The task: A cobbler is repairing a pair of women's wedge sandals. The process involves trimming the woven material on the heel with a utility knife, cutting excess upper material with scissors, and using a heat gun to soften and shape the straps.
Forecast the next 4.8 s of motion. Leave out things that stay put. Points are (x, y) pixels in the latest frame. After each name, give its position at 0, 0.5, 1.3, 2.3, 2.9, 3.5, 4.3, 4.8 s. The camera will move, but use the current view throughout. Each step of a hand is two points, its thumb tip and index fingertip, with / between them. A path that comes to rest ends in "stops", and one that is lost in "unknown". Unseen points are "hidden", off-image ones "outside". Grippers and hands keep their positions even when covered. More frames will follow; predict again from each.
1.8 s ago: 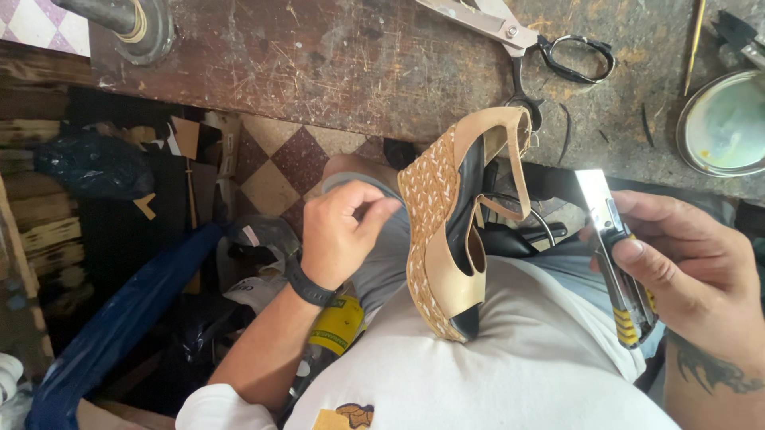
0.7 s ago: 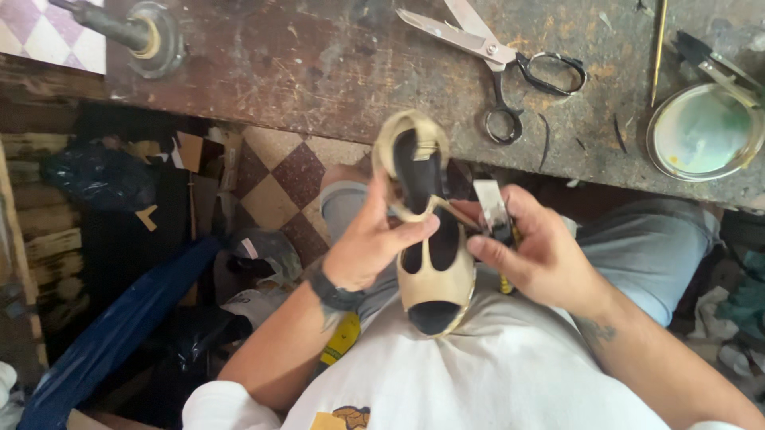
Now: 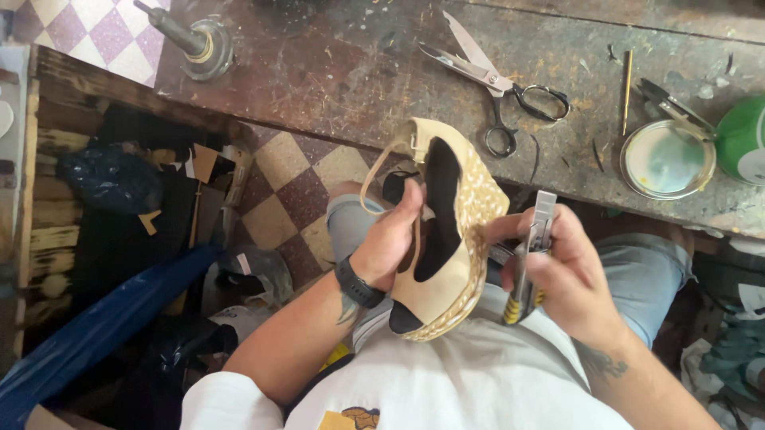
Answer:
beige wedge sandal: (445, 229) (461, 250) (468, 253) (560, 336) (651, 283) (500, 291) (492, 361) (502, 370)
yellow and black utility knife: (530, 257) (515, 222) (548, 234) (681, 399) (671, 351) (644, 161) (611, 246) (611, 246)
left hand: (417, 187)/(458, 185) (451, 219)/(480, 203) (456, 222)/(466, 190) (571, 312)/(571, 267) (503, 320)/(505, 242) (385, 231)/(401, 210) (462, 273)/(479, 266) (491, 297)/(506, 293)
right hand: (528, 257)/(521, 232) (533, 226)/(523, 208) (512, 211)/(489, 181) (593, 350)/(617, 266) (679, 309)/(723, 264) (636, 111)/(656, 74) (475, 337)/(453, 279) (509, 317)/(498, 294)

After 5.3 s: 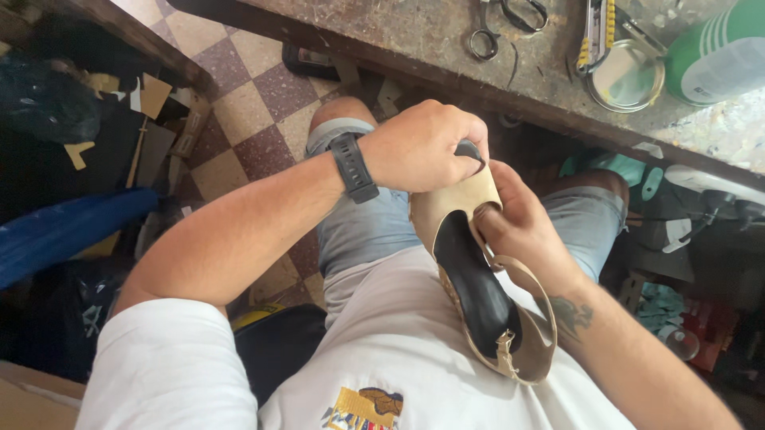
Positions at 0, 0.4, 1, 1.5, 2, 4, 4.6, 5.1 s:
beige wedge sandal: (473, 263) (477, 264) (476, 257) (475, 258) (541, 145) outside outside outside
left hand: (477, 162)/(483, 163) (482, 165)/(488, 167) (483, 147)/(495, 146) (477, 149)/(478, 153) (506, 181)/(512, 117) outside outside outside
right hand: (471, 218)/(461, 172) (432, 243)/(448, 197) (456, 285)/(454, 256) (459, 244)/(455, 238) (515, 179)/(548, 197) unknown

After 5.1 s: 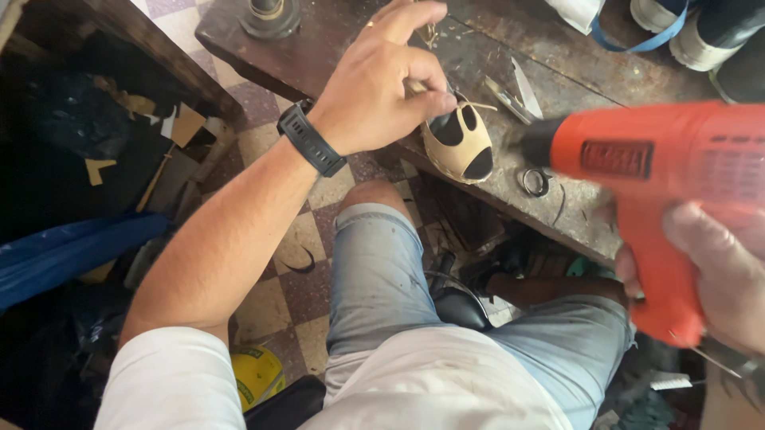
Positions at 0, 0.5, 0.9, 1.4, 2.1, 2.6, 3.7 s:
beige wedge sandal: (445, 113) (436, 106) (434, 110) (430, 102) (432, 103) (416, 106) (410, 94)
orange Black+Decker heat gun: (663, 173) (579, 82) (558, 87) (585, 83) (583, 111) (632, 181) (689, 233)
left hand: (453, 98)/(441, 101) (413, 124)/(406, 128) (411, 121)/(391, 131) (387, 85)/outside (400, 67)/outside (423, 63)/(397, 7) (446, 162)/(492, 150)
right hand: (678, 203)/(619, 188) (595, 115)/(546, 104) (567, 113)/(528, 118) (584, 115)/(553, 112) (581, 147)/(544, 143) (657, 209)/(589, 205) (720, 283)/(645, 250)

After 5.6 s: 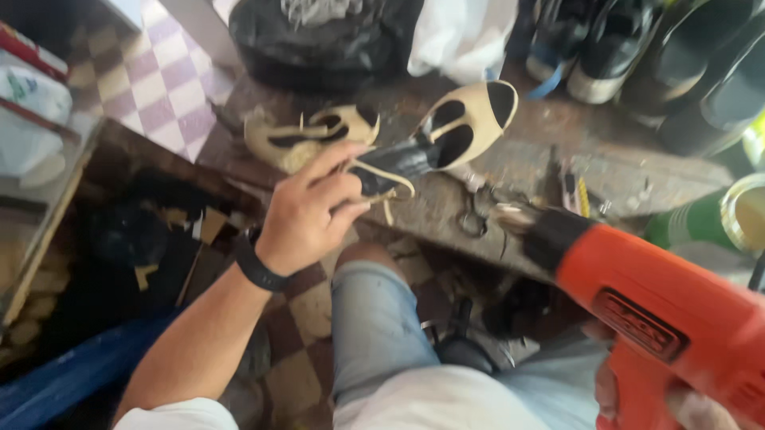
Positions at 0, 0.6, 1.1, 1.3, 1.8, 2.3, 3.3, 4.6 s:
beige wedge sandal: (428, 146) (389, 244) (410, 246) (402, 231) (404, 214) stops
orange Black+Decker heat gun: hidden (526, 290) (573, 250) (581, 251) (589, 239) (584, 234) (540, 224) (557, 284)
left hand: (367, 194)/(352, 198) (350, 248)/(355, 258) (343, 238)/(352, 235) (337, 215)/(351, 216) (345, 193)/(352, 176) (345, 177)/(347, 179) (382, 223)/(397, 210) (378, 214)/(398, 192)

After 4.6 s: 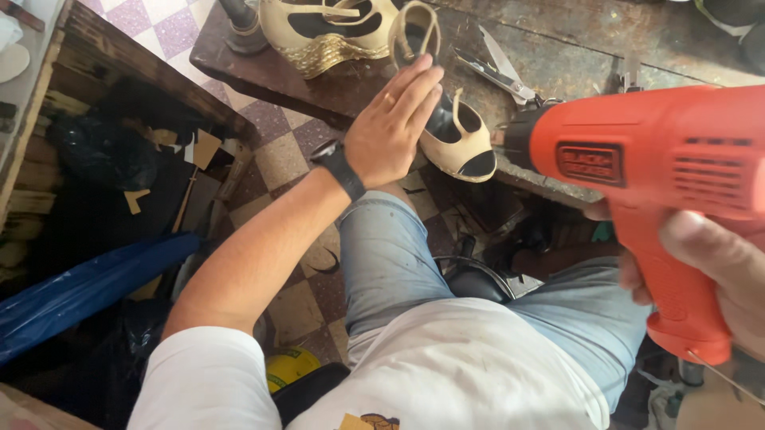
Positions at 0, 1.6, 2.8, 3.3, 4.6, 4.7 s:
beige wedge sandal: (445, 110) (438, 105) (449, 97) (444, 102) (458, 82) (457, 81)
orange Black+Decker heat gun: (646, 179) hidden (677, 156) (611, 123) outside outside
left hand: (413, 116)/(440, 87) (424, 24)/(420, 16) (413, 25)/(415, 21) (384, 105)/(369, 18) (496, 131)/(487, 130) (495, 127)/(491, 123)

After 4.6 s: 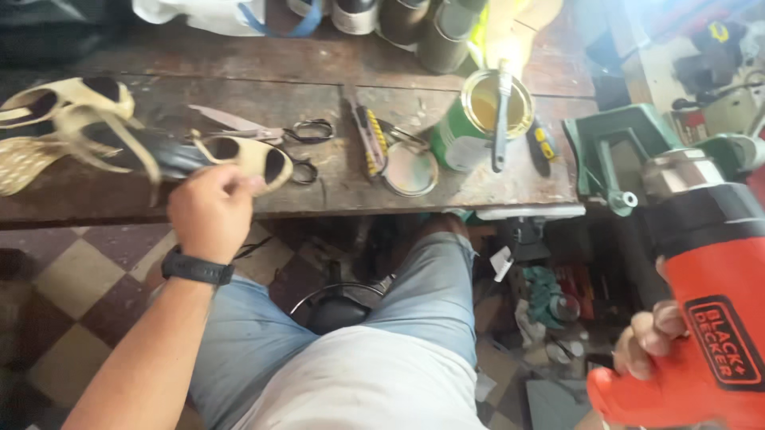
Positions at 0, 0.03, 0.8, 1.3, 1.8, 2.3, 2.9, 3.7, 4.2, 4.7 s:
beige wedge sandal: (179, 153) (179, 152) (179, 155) (179, 155) (177, 171) (145, 175) (194, 194) (157, 174) (156, 173) (193, 177)
left hand: (254, 181)/(246, 183) (252, 177)/(247, 175) (145, 181)/(144, 174) (99, 156)/(100, 89) (141, 140)/(136, 150) (147, 86)/(164, 65) (223, 129)/(244, 122) (158, 102)/(168, 110) (172, 105)/(180, 113) (212, 121)/(216, 135)
right hand: (717, 313)/(663, 277) (735, 315)/(670, 256) (455, 79)/(456, 78) (389, 213)/(415, 171) (253, 190)/(253, 157) (182, 147)/(189, 138) (209, 141)/(232, 152) (198, 138)/(199, 133) (197, 140)/(195, 131) (212, 138)/(232, 140)

